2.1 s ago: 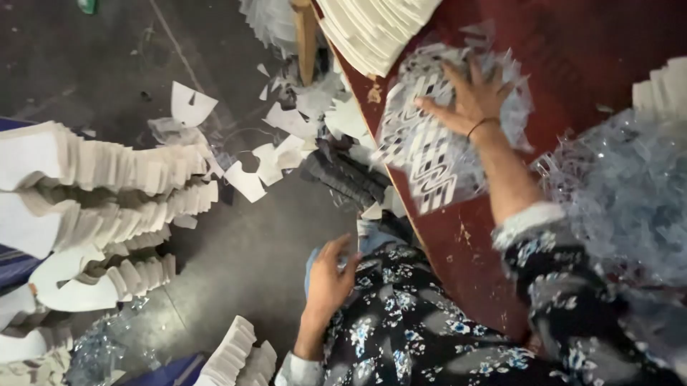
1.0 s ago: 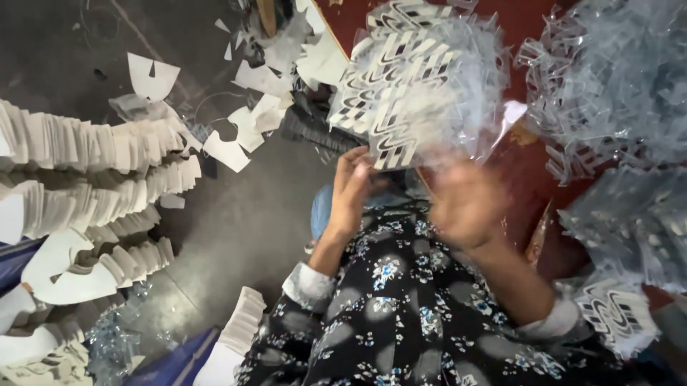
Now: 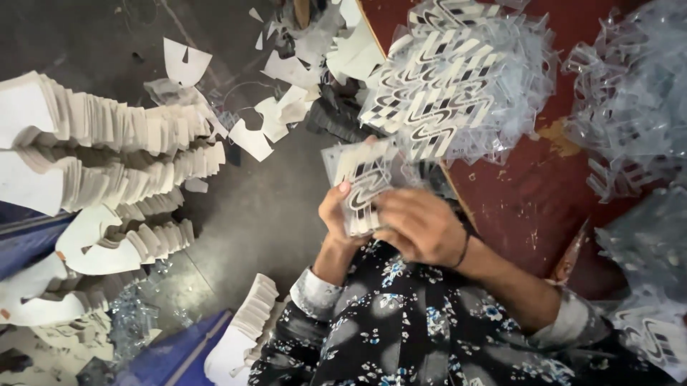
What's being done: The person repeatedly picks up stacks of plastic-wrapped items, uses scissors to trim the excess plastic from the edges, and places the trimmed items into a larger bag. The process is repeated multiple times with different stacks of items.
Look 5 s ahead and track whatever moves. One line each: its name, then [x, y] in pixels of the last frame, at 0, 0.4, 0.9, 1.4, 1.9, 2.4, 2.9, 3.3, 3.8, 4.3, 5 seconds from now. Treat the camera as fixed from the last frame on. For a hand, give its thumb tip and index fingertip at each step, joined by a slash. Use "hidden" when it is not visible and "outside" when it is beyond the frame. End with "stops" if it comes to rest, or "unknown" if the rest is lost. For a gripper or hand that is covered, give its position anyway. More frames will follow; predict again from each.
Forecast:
stack of printed plastic sheets: [363, 188] [365, 191] [363, 207] [371, 207] [365, 197] [360, 195] [366, 191] [375, 203] [345, 197] [377, 191] [354, 191]
left hand: [345, 184]/[372, 141] [336, 204]/[371, 141] [327, 212]/[378, 147] [345, 214]/[379, 155] [340, 193]/[368, 127] [335, 190]/[369, 131] [345, 188]/[369, 133] [351, 199]/[384, 143] [330, 190]/[333, 132] [358, 188]/[358, 135] [325, 184]/[353, 133]
right hand: [376, 228]/[379, 212] [420, 189]/[424, 182] [440, 174]/[457, 142] [381, 258]/[369, 177] [379, 221]/[374, 190] [606, 152]/[617, 119] [390, 231]/[380, 219] [388, 245]/[368, 166] [419, 153]/[433, 101] [380, 231]/[382, 189] [506, 102]/[502, 94]

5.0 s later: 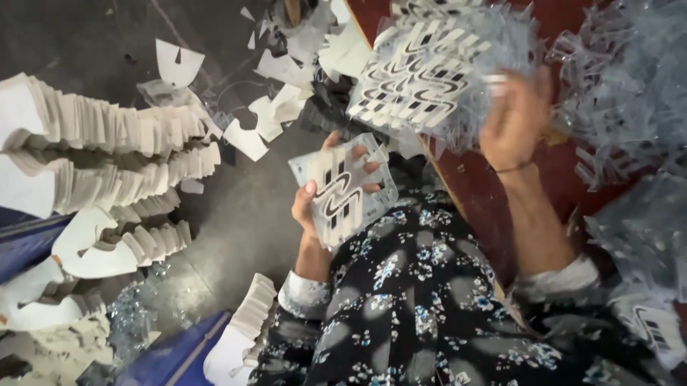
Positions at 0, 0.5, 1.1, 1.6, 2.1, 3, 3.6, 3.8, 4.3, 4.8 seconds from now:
stack of printed plastic sheets: [341, 191] [346, 188] [335, 193] [343, 193] [353, 185] [345, 186] [343, 189] [342, 193] [362, 196] [452, 194]
left hand: [311, 184]/[339, 133] [323, 184]/[345, 126] [304, 179]/[329, 137] [317, 176]/[337, 135] [330, 172]/[348, 129] [320, 175]/[334, 130] [317, 182]/[341, 132] [313, 179]/[341, 132] [342, 190]/[373, 125] [433, 230]/[452, 132]
right hand: [492, 96]/[487, 89] [393, 181]/[391, 148] [427, 105]/[425, 98] [417, 124]/[423, 100] [373, 227]/[366, 216] [384, 187]/[387, 190] [443, 133]/[443, 128] [353, 256]/[350, 220] [373, 235]/[353, 163] [468, 204]/[473, 189]

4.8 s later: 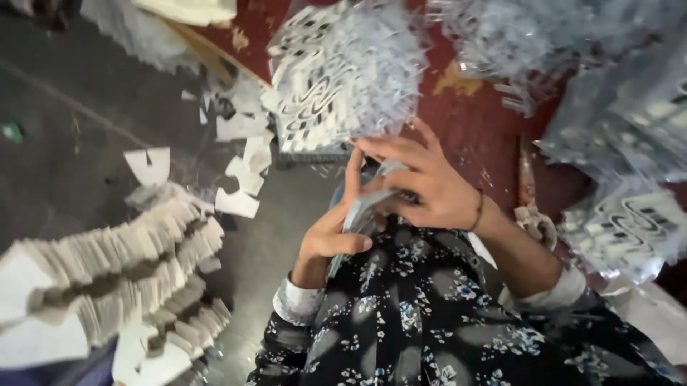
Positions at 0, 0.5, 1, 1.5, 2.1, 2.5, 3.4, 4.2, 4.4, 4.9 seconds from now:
scissors with cloth-wrapped handles: [527, 196] [527, 196] [531, 177] [507, 203] [421, 283] [382, 252] [377, 190] [372, 233] [382, 185] [354, 131]
stack of printed plastic sheets: [370, 204] [467, 158] [463, 174] [390, 242] [375, 265] [300, 230] [327, 207] [445, 177] [481, 158] [437, 34]
left hand: [362, 243]/[354, 148] [461, 168]/[464, 146] [430, 176]/[437, 162] [367, 233]/[367, 228] [352, 245]/[355, 232] [274, 201]/[274, 187] [319, 171]/[328, 154] [445, 115]/[443, 68] [502, 83]/[495, 23] outside
right hand: [388, 206]/[384, 192] [492, 160]/[487, 150] [527, 202]/[552, 186] [508, 249]/[499, 238] [441, 348]/[415, 299] [387, 330]/[364, 264] [331, 274]/[366, 200] [392, 345]/[359, 311] [363, 343]/[370, 267] [313, 214]/[357, 122]

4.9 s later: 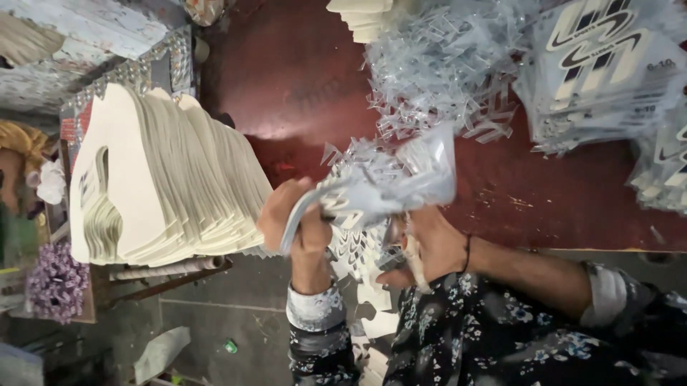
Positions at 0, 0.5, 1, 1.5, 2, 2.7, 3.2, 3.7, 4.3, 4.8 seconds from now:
scissors with cloth-wrapped handles: [406, 223] [405, 202] [402, 198] [414, 211] [442, 224] [393, 191] [393, 191] [410, 173] [483, 193] [504, 187]
stack of printed plastic sheets: [354, 196] [354, 180] [347, 170] [351, 172] [306, 143] [319, 123] [322, 129] [311, 112] [524, 45] [512, 56]
left hand: [307, 191]/[301, 178] [304, 190]/[293, 177] [316, 176]/[308, 164] [327, 170]/[317, 158] [275, 143]/[276, 133] [287, 117]/[290, 109] [291, 131]/[291, 118] [280, 111]/[276, 97] [497, 41]/[478, 51] [423, 170]/[411, 160]
right hand: [388, 283]/[384, 224] [379, 267]/[376, 220] [397, 260]/[383, 192] [411, 250]/[405, 217] [439, 277]/[429, 248] [382, 254]/[382, 221] [386, 251]/[371, 207] [406, 205]/[404, 210] [478, 225]/[506, 218] [515, 211]/[535, 187]

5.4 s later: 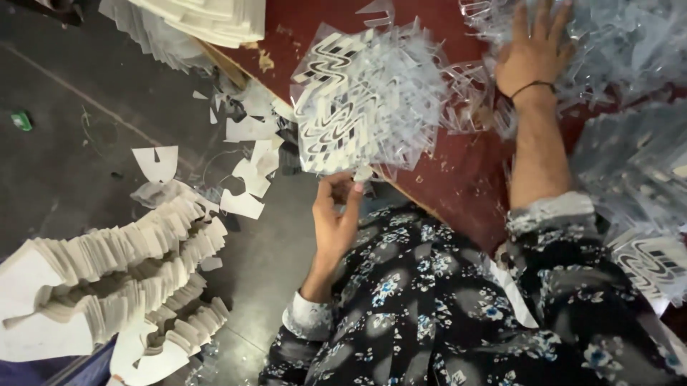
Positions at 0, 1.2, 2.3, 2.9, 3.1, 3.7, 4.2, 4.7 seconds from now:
stack of printed plastic sheets: hidden [269, 241] [278, 244] [272, 251] [282, 257] [286, 251] [290, 239] [303, 248]
heap of clear plastic trimmings: [590, 48] [419, 139] stops
left hand: [358, 186]/[350, 177] [230, 248]/[250, 230] [244, 235]/[281, 200] [247, 250]/[271, 207] [251, 257]/[277, 207] [251, 247]/[273, 200] [244, 235]/[280, 191] [276, 247]/[307, 204]
right hand: [509, 54]/[523, 11] [307, 249]/[303, 223] [361, 181]/[355, 164] [331, 246]/[331, 245] [335, 181]/[326, 159] [327, 221]/[324, 213] [369, 173]/[357, 160] [322, 285]/[277, 217]

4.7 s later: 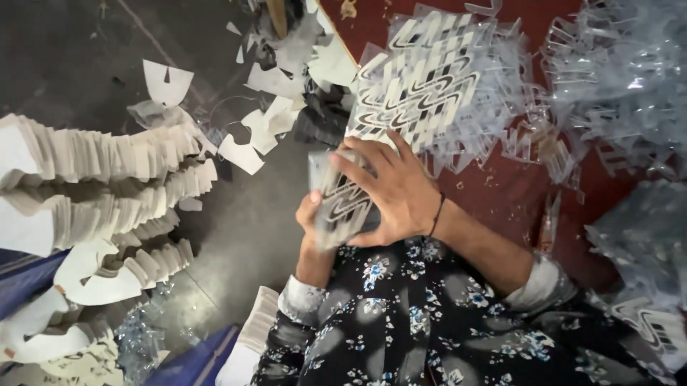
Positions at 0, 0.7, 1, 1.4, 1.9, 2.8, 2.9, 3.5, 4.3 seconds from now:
stack of printed plastic sheets: [343, 202] [344, 189] [334, 196] [337, 191] [329, 199] [328, 207] [328, 209] [333, 194] [347, 195]
left hand: [314, 193]/[348, 158] [332, 182]/[326, 127] [307, 194]/[326, 136] [311, 186]/[332, 131] [286, 191]/[319, 141] [296, 202]/[330, 149] [306, 204]/[325, 142] [314, 194]/[321, 130] [328, 194]/[357, 130]
right hand: [354, 245]/[336, 157] [380, 195]/[381, 197] [419, 110]/[442, 84] [544, 103]/[535, 99] [402, 146]/[398, 122] [359, 245]/[328, 171] [355, 250]/[326, 172] [433, 163]/[438, 138] [415, 157]/[397, 134]

